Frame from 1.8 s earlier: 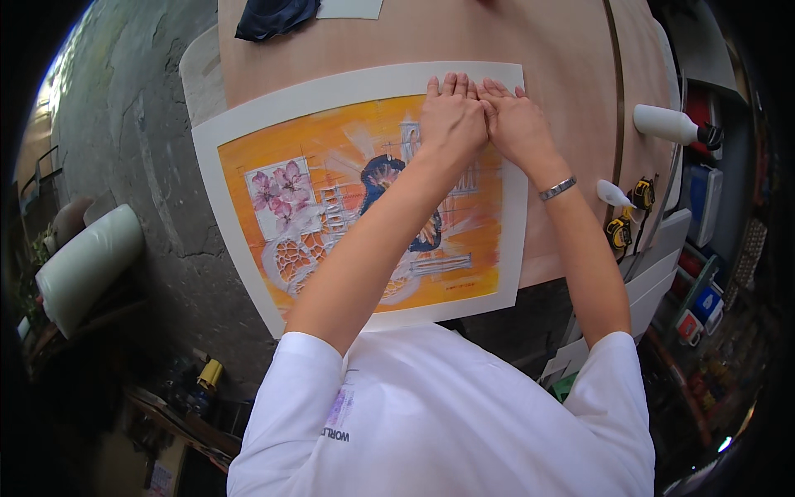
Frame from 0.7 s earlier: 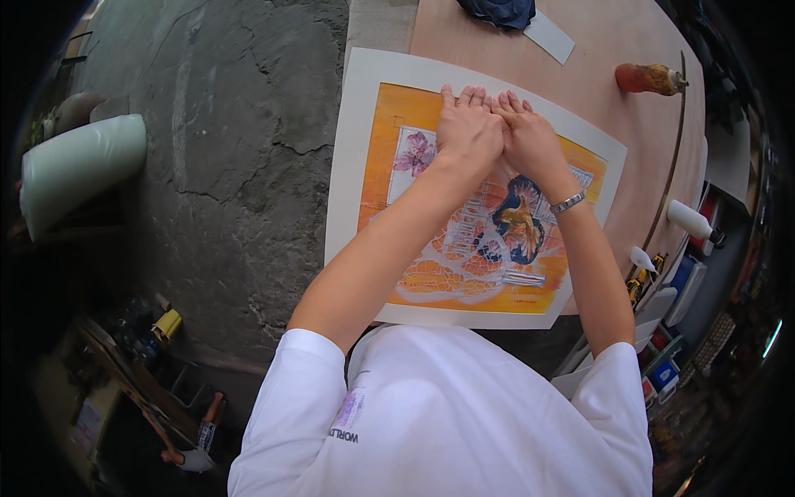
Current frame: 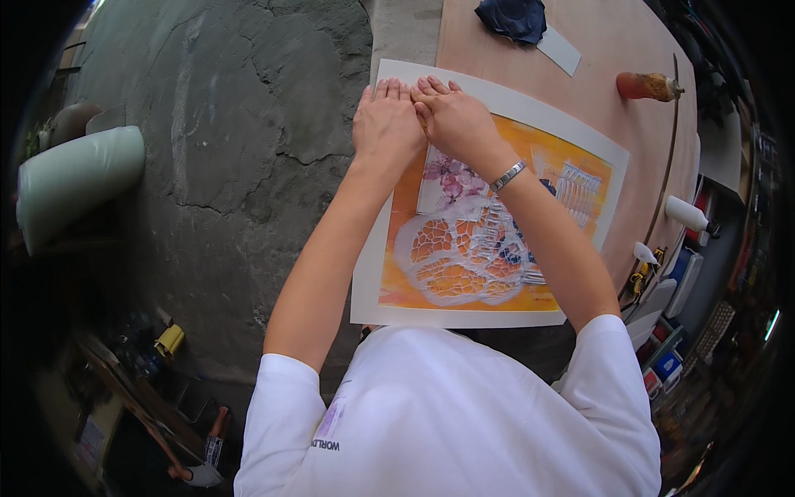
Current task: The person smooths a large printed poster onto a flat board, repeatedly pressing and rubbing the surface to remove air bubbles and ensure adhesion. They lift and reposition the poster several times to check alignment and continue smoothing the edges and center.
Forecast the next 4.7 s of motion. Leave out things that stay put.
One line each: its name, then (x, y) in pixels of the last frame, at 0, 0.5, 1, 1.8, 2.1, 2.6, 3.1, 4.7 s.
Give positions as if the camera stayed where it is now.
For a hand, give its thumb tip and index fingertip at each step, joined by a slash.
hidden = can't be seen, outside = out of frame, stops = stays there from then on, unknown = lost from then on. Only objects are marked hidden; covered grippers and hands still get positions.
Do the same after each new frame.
left hand: (415, 107)/(402, 83) (524, 133)/(510, 108) (592, 165)/(587, 141) (581, 239)/(585, 221) (561, 284)/(571, 265) (515, 324)/(527, 302) (417, 320)/(413, 295) (542, 328)/(555, 302)
right hand: (419, 107)/(415, 91) (530, 137)/(520, 117) (599, 165)/(594, 150) (575, 249)/(578, 233) (558, 293)/(563, 277) (523, 323)/(529, 306) (431, 320)/(427, 300) (566, 282)/(574, 263)

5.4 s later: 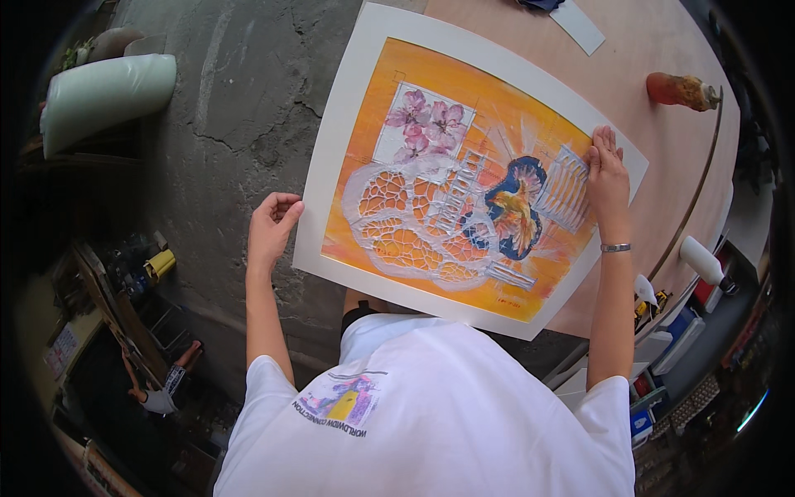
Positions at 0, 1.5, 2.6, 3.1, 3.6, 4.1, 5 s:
orange bird-and-flower poster with white mat board: (477, 193) (465, 179) (474, 189) (469, 182) (465, 201) (461, 191) (461, 191)
left hand: (301, 201)/(298, 201) (358, 120)/(343, 106) (344, 258)/(309, 221) (336, 263)/(334, 255) (386, 309)/(402, 288) (393, 323)/(417, 294) (431, 322)/(462, 303)
right hand: (593, 146)/(597, 125) (341, 275)/(343, 244) (353, 290)/(353, 301) (433, 277)/(442, 291) (427, 312)/(451, 303) (473, 305)/(503, 297) (494, 316)/(515, 305)

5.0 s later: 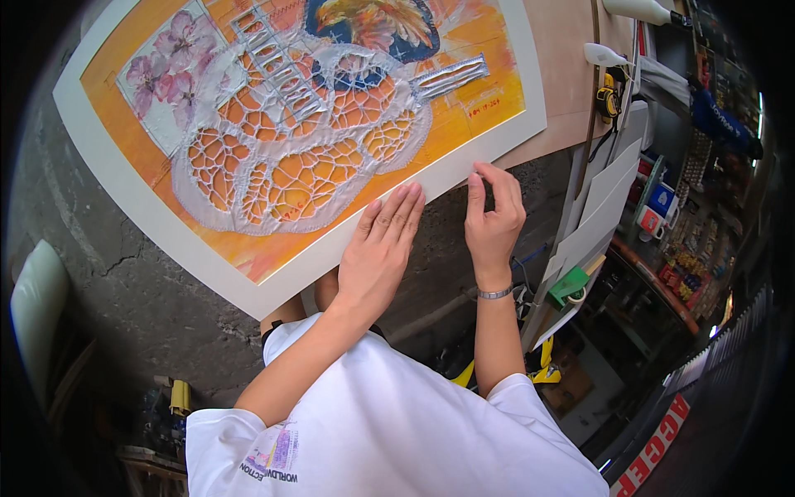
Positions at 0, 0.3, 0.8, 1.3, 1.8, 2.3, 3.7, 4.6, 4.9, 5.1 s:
orange bird-and-flower poster with white mat board: (297, 76) (297, 76) (297, 76) (297, 76) (297, 76) (295, 70) (279, 66) (235, 86) (239, 143) (262, 189)
left hand: (405, 245)/(419, 198) (408, 251)/(419, 223) (458, 205)/(469, 171) (486, 176)/(489, 134) (497, 188)/(499, 139) (485, 211)/(482, 159) (188, 241)/(193, 236) (227, 423)/(213, 411) (384, 364)/(365, 361) (461, 339)/(442, 342)
right hand: (467, 183)/(480, 154) (512, 160)/(521, 120) (513, 154)/(513, 120) (508, 155)/(508, 119) (513, 129)/(539, 108) (515, 120)/(535, 105) (495, 93)/(510, 94) (501, 14)/(470, 10) outside outside

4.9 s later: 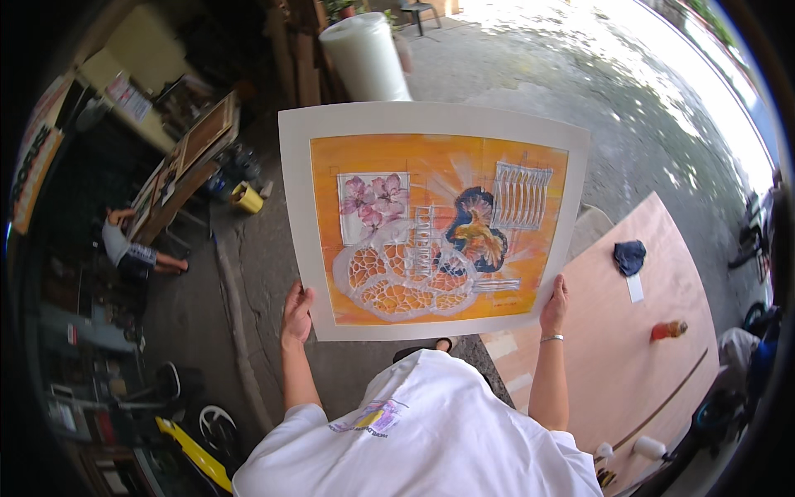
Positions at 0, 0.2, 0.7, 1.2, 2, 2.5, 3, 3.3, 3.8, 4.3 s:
orange bird-and-flower poster with white mat board: (436, 232) (414, 244) (407, 256) (440, 231) (484, 258) (486, 252) (485, 256) stops
left hand: (310, 289)/(313, 280) (313, 348)/(313, 336) (327, 362)/(323, 350) (322, 255)/(328, 248) (431, 172)/(427, 174) (435, 166)/(433, 168) (421, 169)/(423, 166) (421, 167)/(424, 163) (406, 176)/(414, 167) (420, 173)/(426, 169)
right hand: (561, 277)/(550, 272) (544, 237)/(532, 239) (538, 225)/(527, 229) (569, 301)/(558, 298) (464, 401)/(460, 388) (467, 384)/(455, 386) (446, 390)/(438, 391) (441, 383)/(432, 384) (446, 385)/(439, 383) (452, 389)/(451, 393)

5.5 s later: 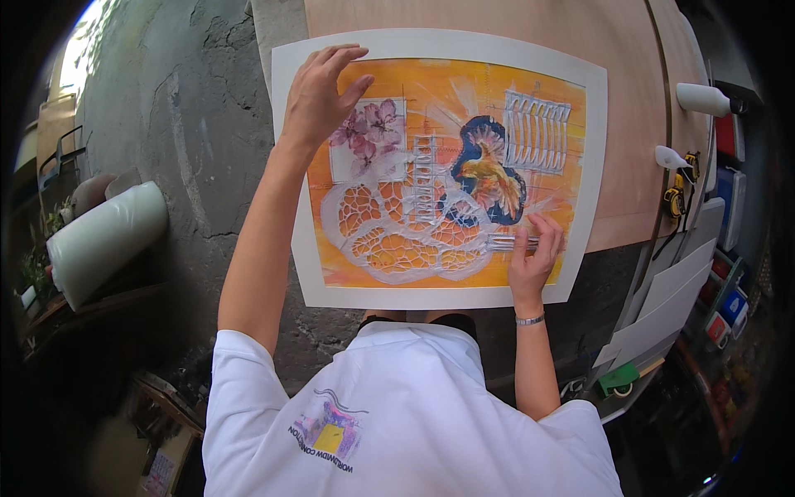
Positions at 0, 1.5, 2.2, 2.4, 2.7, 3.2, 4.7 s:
orange bird-and-flower poster with white mat board: (441, 175) (441, 175) (441, 175) (441, 175) (441, 175) (441, 175) (425, 166)
left hand: (372, 79)/(364, 52) (397, 58)/(405, 32) (451, 86)/(413, 49) (426, 77)/(391, 49) (420, 75)/(391, 50) (414, 73)/(392, 49) (311, 142)/(296, 154)

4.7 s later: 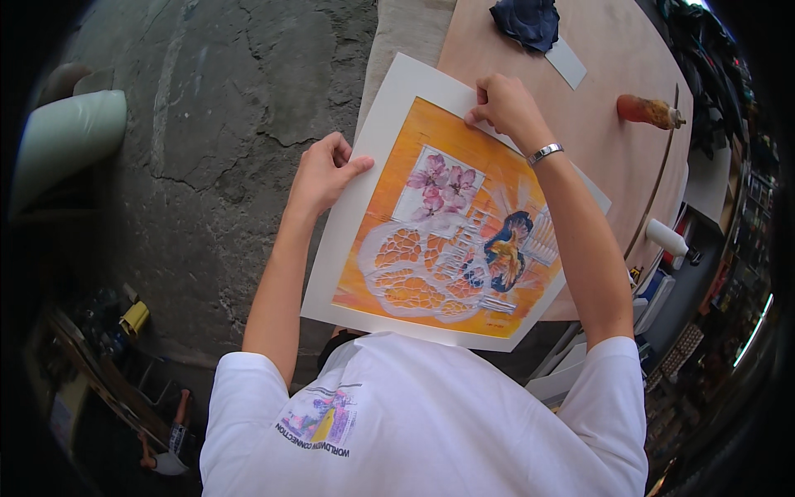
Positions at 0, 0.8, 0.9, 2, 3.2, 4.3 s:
left hand: (369, 162)/(346, 165) (368, 155)/(341, 143) (365, 148)/(337, 132) (545, 189)/(541, 158) (559, 243)/(574, 227) (484, 350)/(502, 332)
right hand: (469, 122)/(486, 109) (423, 99)/(455, 86) (425, 101)/(459, 87) (542, 168)/(563, 164) (566, 236)/(577, 242) (521, 325)/(528, 330)

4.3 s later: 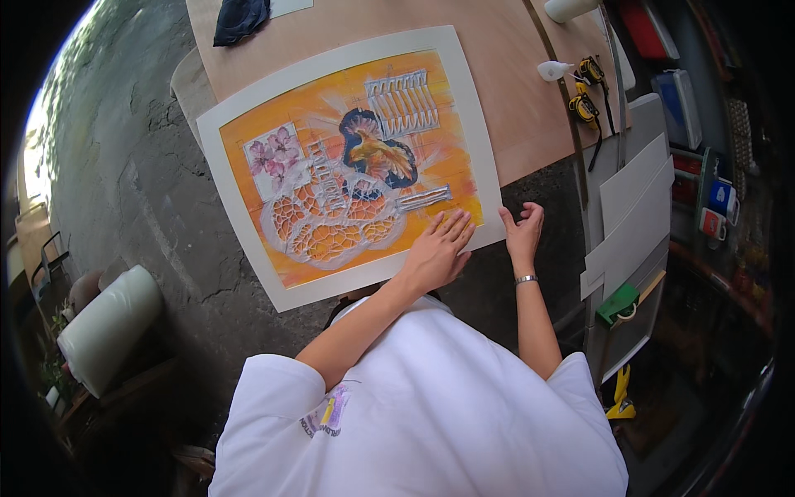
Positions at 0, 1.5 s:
orange bird-and-flower poster with white mat board: (338, 173) (350, 205)
left hand: (468, 254)/(472, 225) (362, 359)/(352, 343)
right hand: (506, 206)/(524, 206) (573, 276)/(539, 245)

